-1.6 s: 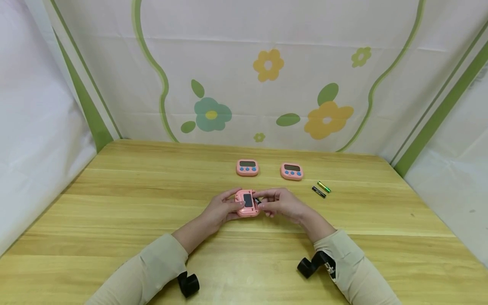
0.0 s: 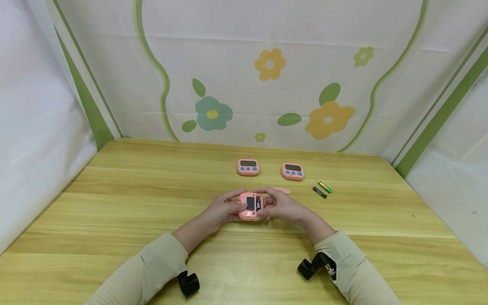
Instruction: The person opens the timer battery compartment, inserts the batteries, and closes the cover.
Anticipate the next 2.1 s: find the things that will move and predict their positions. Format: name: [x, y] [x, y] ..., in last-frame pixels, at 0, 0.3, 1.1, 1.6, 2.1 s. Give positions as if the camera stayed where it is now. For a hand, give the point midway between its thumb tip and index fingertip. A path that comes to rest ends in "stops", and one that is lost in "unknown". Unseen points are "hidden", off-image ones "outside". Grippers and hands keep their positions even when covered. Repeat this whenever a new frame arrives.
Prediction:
right hand: [255, 204] [255, 203] [255, 203] [262, 197] [281, 185]

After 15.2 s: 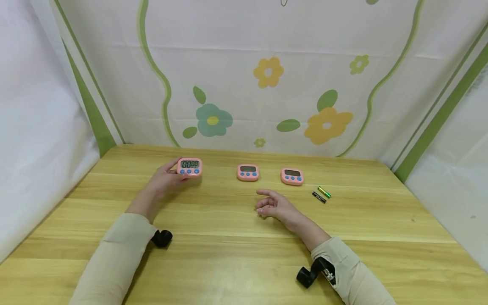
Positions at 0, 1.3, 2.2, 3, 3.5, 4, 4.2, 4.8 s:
left hand: [182, 167] [174, 169] [171, 170] [164, 164] [190, 154] [222, 159] [230, 161] [240, 168]

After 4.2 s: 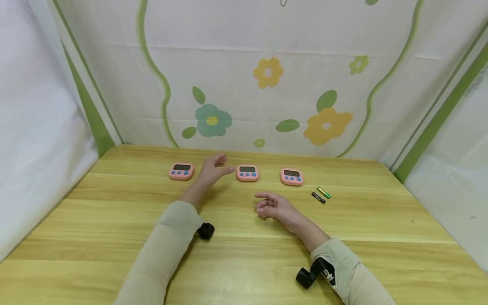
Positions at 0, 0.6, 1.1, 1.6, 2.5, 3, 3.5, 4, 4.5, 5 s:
pink digital timer: [247, 173] [247, 173] [246, 172] [247, 172] [243, 168] [243, 171] [244, 181] [247, 192] [250, 197] [250, 199]
left hand: [229, 161] [240, 168] [242, 171] [243, 172] [240, 168] [241, 171] [239, 180] [243, 192] [244, 198] [245, 199]

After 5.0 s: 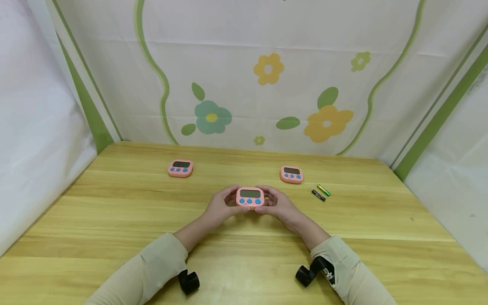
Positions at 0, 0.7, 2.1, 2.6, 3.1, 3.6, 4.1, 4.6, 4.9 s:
pink digital timer: [250, 197] [249, 197] [247, 198] [248, 206] [250, 206] stops
pink battery cover: hidden hidden [255, 196] [256, 205] [259, 206] stops

